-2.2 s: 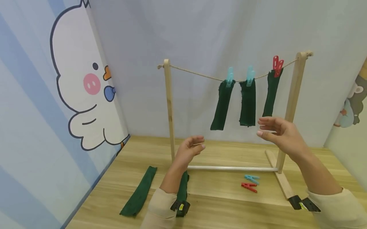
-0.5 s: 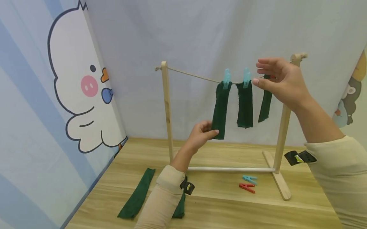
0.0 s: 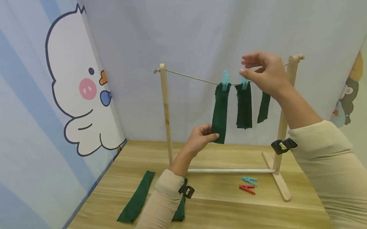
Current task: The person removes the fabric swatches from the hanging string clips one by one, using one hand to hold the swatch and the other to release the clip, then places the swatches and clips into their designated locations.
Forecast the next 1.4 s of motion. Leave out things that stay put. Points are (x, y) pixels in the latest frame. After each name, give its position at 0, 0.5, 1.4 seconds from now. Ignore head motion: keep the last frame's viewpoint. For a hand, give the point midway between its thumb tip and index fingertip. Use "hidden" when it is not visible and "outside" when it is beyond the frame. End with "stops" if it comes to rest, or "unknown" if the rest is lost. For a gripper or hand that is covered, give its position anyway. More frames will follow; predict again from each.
right hand: (235, 67) (223, 74) (224, 81)

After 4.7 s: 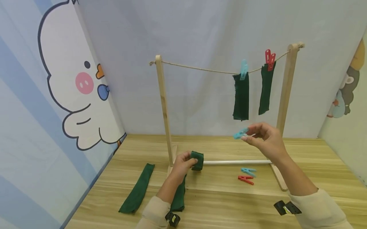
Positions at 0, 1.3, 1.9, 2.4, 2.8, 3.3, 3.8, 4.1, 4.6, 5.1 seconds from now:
green fabric swatch: (198, 160) (194, 182) (195, 187) (195, 190) (193, 190) (194, 190) (193, 195) stops
light blue clothespin: (241, 134) (245, 167) (248, 181) (252, 181) (256, 189) (253, 190) (251, 190) stops
left hand: (195, 157) (193, 181) (191, 188) (189, 193) (189, 196) (186, 201) (185, 201) (186, 198) (195, 188) (204, 172)
right hand: (240, 133) (246, 164) (249, 178) (252, 177) (254, 182) (253, 188) (251, 186) (251, 181) (253, 170) (255, 150)

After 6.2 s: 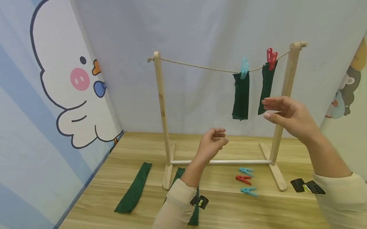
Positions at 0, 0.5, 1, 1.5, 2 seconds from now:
left hand: (222, 134) (226, 122) (229, 115) (236, 115) (241, 121)
right hand: (258, 110) (256, 91) (250, 79) (249, 70) (240, 68)

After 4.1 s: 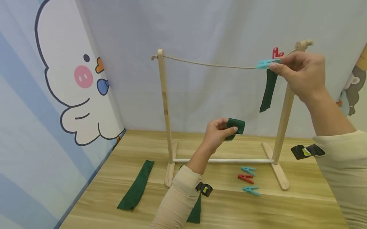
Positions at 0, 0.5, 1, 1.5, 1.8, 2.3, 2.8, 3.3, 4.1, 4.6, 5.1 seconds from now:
green fabric swatch: (236, 127) (229, 134) (226, 144) (219, 149) (218, 151) (218, 157) (215, 160) (213, 165) (209, 175) (212, 182) (211, 186)
light blue clothespin: (267, 64) (271, 77) (275, 103) (270, 115) (266, 123) (267, 136) (266, 152) (266, 159) (268, 164) (269, 168) (269, 172)
left hand: (230, 127) (224, 132) (221, 140) (216, 146) (214, 148) (214, 152) (212, 156) (209, 164) (205, 177) (204, 185) (203, 187)
right hand: (265, 69) (268, 83) (271, 110) (266, 121) (265, 127) (264, 141) (263, 152) (264, 157) (264, 162) (265, 164) (266, 169)

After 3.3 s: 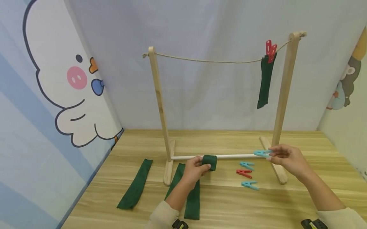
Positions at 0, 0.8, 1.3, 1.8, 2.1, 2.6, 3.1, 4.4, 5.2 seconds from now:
green fabric swatch: (210, 162) (207, 170) (211, 178) (208, 182) (207, 184) (207, 190) (202, 195) stops
light blue clothespin: (263, 154) (265, 159) (266, 163) (266, 166) (265, 166) (262, 165) stops
left hand: (206, 160) (202, 174) (202, 181) (201, 184) (198, 184) (200, 193) (199, 189) (209, 156) (224, 142)
right hand: (261, 152) (261, 156) (263, 159) (264, 164) (263, 164) (261, 165) (261, 164) (275, 133) (282, 108)

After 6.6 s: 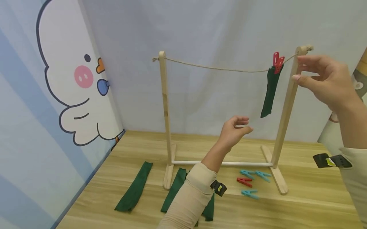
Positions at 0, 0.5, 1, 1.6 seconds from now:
left hand: (245, 123) (251, 117) (260, 115) (256, 118)
right hand: (286, 72) (288, 65) (282, 66) (273, 62)

